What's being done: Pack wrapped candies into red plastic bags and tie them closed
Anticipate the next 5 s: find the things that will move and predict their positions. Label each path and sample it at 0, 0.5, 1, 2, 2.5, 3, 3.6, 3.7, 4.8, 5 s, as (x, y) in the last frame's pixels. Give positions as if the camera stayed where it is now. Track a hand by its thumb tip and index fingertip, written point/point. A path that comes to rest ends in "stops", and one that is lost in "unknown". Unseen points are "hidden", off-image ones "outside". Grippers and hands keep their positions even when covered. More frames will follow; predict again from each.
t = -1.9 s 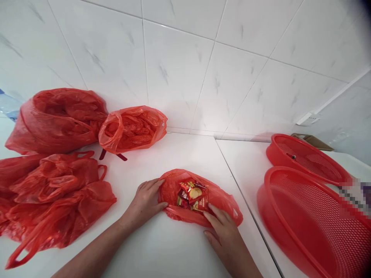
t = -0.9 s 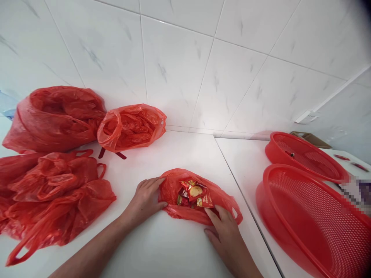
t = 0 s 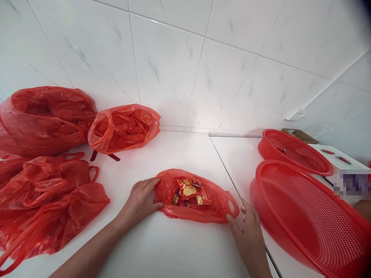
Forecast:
red plastic bag filled with candies: (194, 197) (192, 190) (195, 192) (180, 209) (188, 192) (186, 189) (187, 196) (189, 199) (189, 204) (187, 206)
left hand: (159, 201)/(161, 179) (164, 178)/(162, 161) (155, 184)/(151, 163) (135, 224)/(130, 180) (175, 175)/(173, 182) (170, 174)/(172, 180) (193, 165)/(188, 163) (198, 173)/(197, 170) (187, 180)/(192, 171) (182, 178)/(187, 173)
right hand: (230, 216)/(239, 200) (238, 178)/(233, 180) (255, 197)/(251, 192) (235, 215)/(228, 181) (220, 167)/(213, 163) (202, 178)/(199, 176) (194, 200)/(193, 170) (190, 203)/(188, 181) (189, 195)/(185, 175) (189, 189)/(186, 175)

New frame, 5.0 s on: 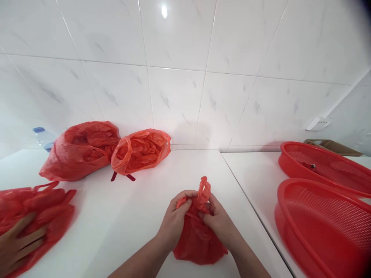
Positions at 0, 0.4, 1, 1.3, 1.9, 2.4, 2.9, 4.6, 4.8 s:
red plastic bag filled with candies: (198, 232) (195, 229) (203, 236) (202, 237) (200, 241) (198, 239) (195, 235) outside outside
left hand: (192, 200)/(197, 194) (192, 200)/(194, 193) (196, 214)/(203, 224) (191, 213)/(201, 202) (199, 214)/(202, 211) (188, 212)/(197, 210) (166, 248)/(169, 262) (131, 205)/(139, 195) (149, 181)/(156, 173)
right hand: (199, 212)/(195, 196) (209, 205)/(199, 194) (203, 214)/(201, 200) (202, 218)/(198, 198) (209, 209)/(200, 202) (213, 199)/(212, 198) (224, 196)/(224, 193) (199, 209)/(198, 209) (200, 207)/(198, 208)

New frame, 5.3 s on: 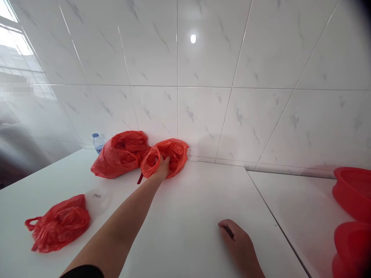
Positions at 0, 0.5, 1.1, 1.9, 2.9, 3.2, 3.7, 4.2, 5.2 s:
red plastic bag: hidden hidden (213, 188) (220, 171) (217, 168) (234, 168) (225, 183) (231, 194) (229, 189)
small crumpled red plastic bag: hidden hidden (210, 182) (215, 171) (211, 168) (200, 163) stops
right hand: (224, 228)/(220, 231) (224, 228)/(220, 230) (228, 223)/(230, 210) (221, 207)/(217, 194) (226, 181)/(228, 175) (245, 180)/(245, 181) (243, 182)/(239, 180) (243, 180)/(240, 179) (263, 201)/(265, 201)

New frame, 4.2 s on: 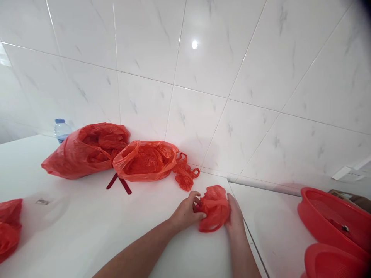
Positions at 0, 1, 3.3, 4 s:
red plastic bag: (214, 208) (212, 203) (197, 237) (204, 234)
left hand: (204, 217)/(202, 198) (183, 189)/(181, 189) unknown
right hand: (227, 195)/(224, 192) (244, 218)/(245, 218) (214, 232)/(220, 222) (237, 231)/(241, 220)

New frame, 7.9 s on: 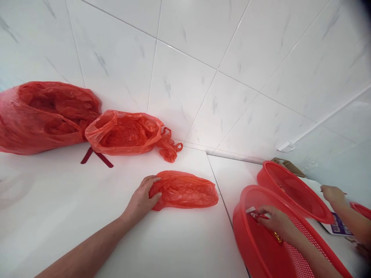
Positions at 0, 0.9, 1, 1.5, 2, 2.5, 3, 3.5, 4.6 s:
red plastic bag: (184, 191) (186, 223) (186, 223) (185, 213) (186, 212) (185, 210) (186, 211) (185, 215) (181, 214)
red wrapped candy packets: (265, 223) (177, 206) (172, 210) (176, 206) (181, 205) (183, 205) (183, 205) (182, 207) (178, 207)
right hand: (258, 215)/(262, 213) (182, 208)/(179, 208) (178, 211)/(174, 210) (196, 206)/(195, 197) (193, 212)/(194, 198) (206, 208)/(201, 196) (212, 204)/(220, 197) (212, 203)/(210, 202) (200, 210)/(201, 199)

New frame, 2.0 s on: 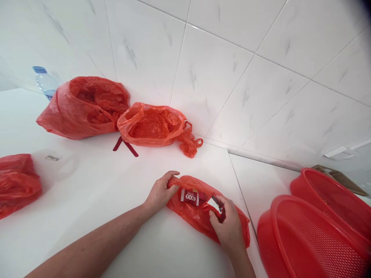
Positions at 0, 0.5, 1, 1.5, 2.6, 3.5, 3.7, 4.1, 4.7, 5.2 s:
red wrapped candy packets: (201, 202) (203, 202) (203, 202) (201, 204) (198, 204) (206, 213) (206, 213) (205, 211) (200, 205) (197, 206)
left hand: (176, 184)/(179, 175) (177, 184)/(179, 175) (176, 184)/(180, 176) (176, 184)/(179, 175) (178, 185)/(180, 175) (203, 196)/(206, 200) (202, 197)/(205, 201) (197, 195)/(202, 200) (177, 198)/(182, 182) (177, 177)/(177, 178)
right hand: (213, 211)/(215, 198) (228, 210)/(223, 197) (234, 207)/(243, 200) (235, 206)/(231, 204) (221, 211)/(221, 200) (215, 213)/(213, 204) (217, 209)/(214, 206) (218, 207)/(217, 209) (232, 210)/(230, 201) (234, 230)/(232, 232)

